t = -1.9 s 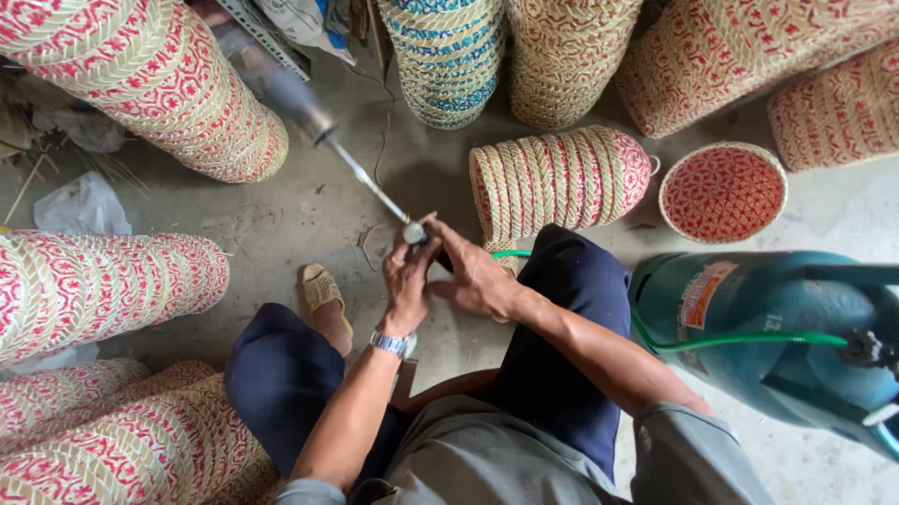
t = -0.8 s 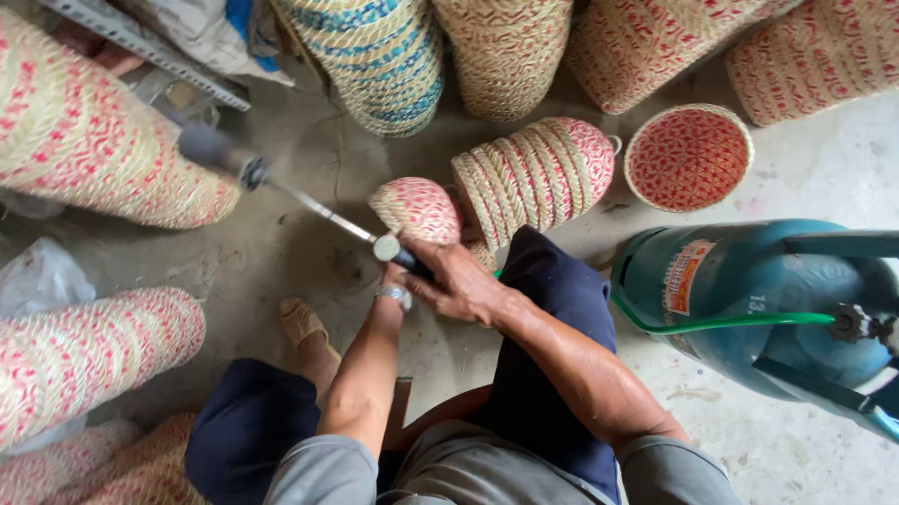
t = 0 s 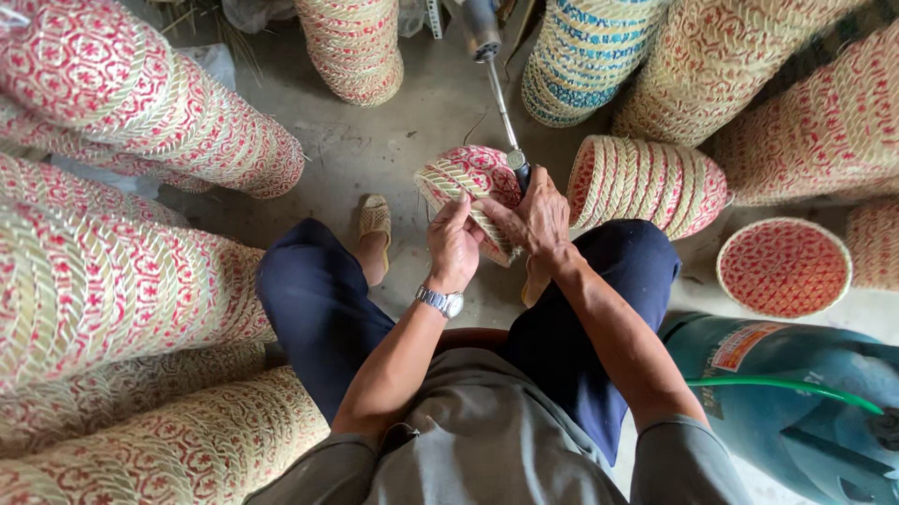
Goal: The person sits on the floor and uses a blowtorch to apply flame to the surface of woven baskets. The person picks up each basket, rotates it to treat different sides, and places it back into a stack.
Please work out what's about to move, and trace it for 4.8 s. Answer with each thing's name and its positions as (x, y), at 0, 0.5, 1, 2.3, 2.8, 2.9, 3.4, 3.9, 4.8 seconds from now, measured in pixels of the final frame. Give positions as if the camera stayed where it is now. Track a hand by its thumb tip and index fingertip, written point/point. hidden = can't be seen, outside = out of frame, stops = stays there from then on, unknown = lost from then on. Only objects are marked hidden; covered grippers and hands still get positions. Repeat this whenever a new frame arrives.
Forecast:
gas blowtorch with green hose: (503, 112) (527, 116) (528, 150) (471, 177) (475, 185) (467, 190) (449, 205) (469, 182) (468, 174)
red patterned woven basket: (475, 194) (477, 221) (308, 128) (242, 149) (244, 129) (246, 123) (255, 100) (260, 111) (276, 141)
red patterned woven basket: hidden (506, 224) outside stops
left hand: (462, 194)/(470, 198) (455, 211)/(460, 211) (246, 143)/(264, 166) (102, 129)/(130, 161) (112, 141)/(145, 109) (127, 141)/(157, 111) (168, 154)/(195, 120) (154, 146)/(185, 126) (199, 151)/(223, 181)
right hand: (478, 205)/(530, 181) (530, 182)/(552, 184) (552, 211)/(563, 227) (534, 237)/(546, 231) (530, 244)/(544, 240) (521, 249)/(539, 244) (503, 264)/(523, 264) (525, 246)/(537, 257) (518, 238)/(532, 246)

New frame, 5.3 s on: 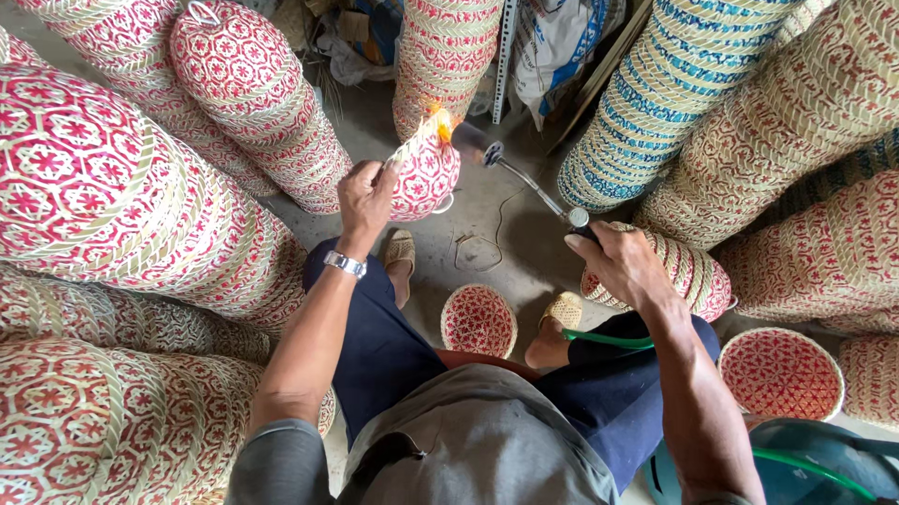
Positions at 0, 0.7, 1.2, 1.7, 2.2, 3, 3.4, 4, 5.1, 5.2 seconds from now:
gas blowtorch with green hose: (539, 189) (529, 216) (524, 225) (537, 223) (555, 222) (576, 194) (579, 184) (566, 158) (529, 216) (522, 221)
red patterned woven basket: (420, 168) (438, 170) (416, 162) (411, 162) (406, 150) (417, 148) (423, 139) (469, 177) (487, 208) (486, 196)
left hand: (397, 166)/(393, 188) (399, 180)/(409, 172) (379, 178)/(385, 174) (365, 186)/(377, 176) (342, 174)/(359, 161) (412, 185)/(416, 174) (427, 217)/(436, 207) (477, 255)/(482, 241) (429, 229)/(433, 219) (435, 228)/(436, 214)
right hand: (573, 245)/(591, 251) (563, 261)/(581, 264) (558, 273)/(578, 274) (566, 270)/(585, 276) (592, 271)/(606, 292) (613, 249)/(623, 263) (612, 239)/(625, 247) (561, 221)/(589, 233) (561, 272)/(571, 265) (548, 270)/(564, 265)

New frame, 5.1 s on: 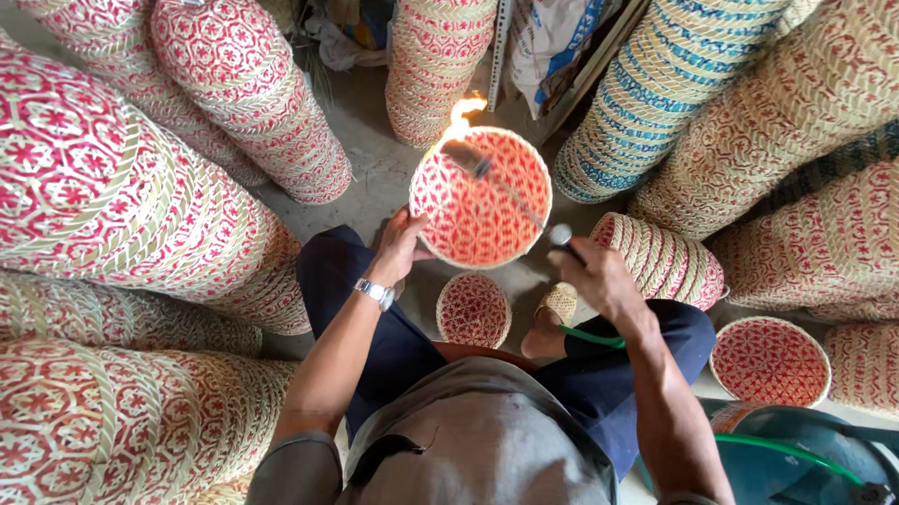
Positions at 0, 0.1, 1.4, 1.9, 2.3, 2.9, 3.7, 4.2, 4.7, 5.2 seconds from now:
gas blowtorch with green hose: (523, 205) (516, 210) (519, 218) (526, 212) (497, 219) (545, 209) (516, 244) (579, 193) (580, 201) (505, 187)
red patterned woven basket: (480, 196) (479, 185) (414, 141) (422, 150) (455, 166) (451, 162) (471, 177) (452, 176) (407, 136) (407, 129)
left hand: (422, 218)/(425, 207) (427, 217)/(429, 202) (405, 212)/(381, 189) (409, 214)/(396, 196) (430, 223)/(420, 209) (408, 199)/(406, 190) (414, 192)/(421, 195) (415, 215)/(420, 209) (382, 184)/(376, 178) (373, 171)/(379, 161)
right hand: (554, 261)/(564, 254) (541, 259)/(557, 254) (547, 274)/(563, 280) (552, 267)/(565, 265) (525, 267)/(538, 266) (565, 270)/(577, 276) (544, 285)/(554, 285) (596, 258)/(600, 276) (596, 261)/(598, 289) (536, 244)/(547, 250)

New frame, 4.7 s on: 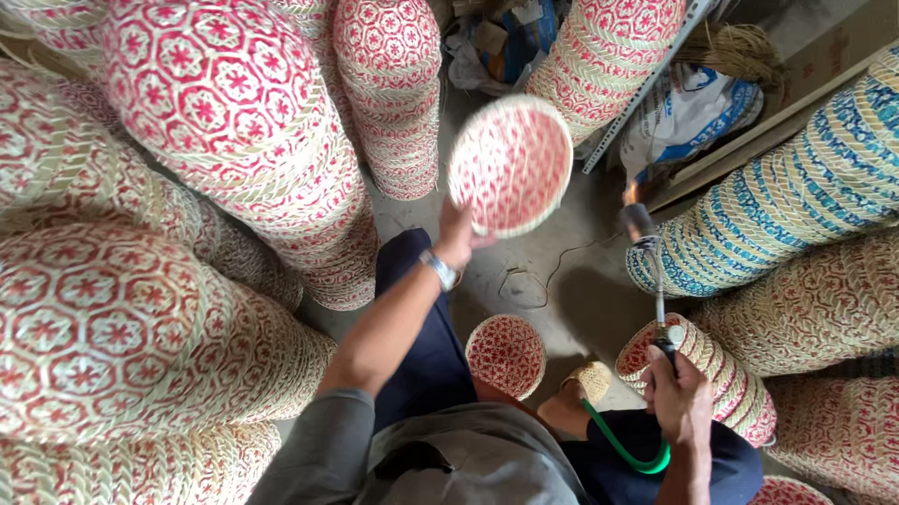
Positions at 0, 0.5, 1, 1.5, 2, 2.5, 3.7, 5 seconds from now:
gas blowtorch with green hose: (659, 288) (594, 247) (634, 251) (680, 242) (642, 252) (568, 270) (615, 305) (626, 253)
red patterned woven basket: (510, 166) (516, 160) (528, 225) (565, 264) (550, 216) (543, 213) (356, 3) hidden
red patterned woven basket: (504, 356) (504, 356) (504, 356) (504, 356) (504, 356) (504, 356) (504, 356) (529, 338)
left hand: (471, 199)/(464, 191) (472, 185)/(476, 178) (481, 203)/(484, 207) (498, 251)/(475, 221) (501, 248)/(497, 230) (492, 235)/(484, 214) (341, 55)/outside (532, 380)/(529, 344)
right hand: (654, 350)/(646, 377) (605, 312)/(612, 322) (617, 310)/(626, 323) (628, 292)/(629, 308) (629, 319)/(625, 333) (586, 328)/(597, 329) (611, 360)/(609, 363) (618, 312)/(616, 317)

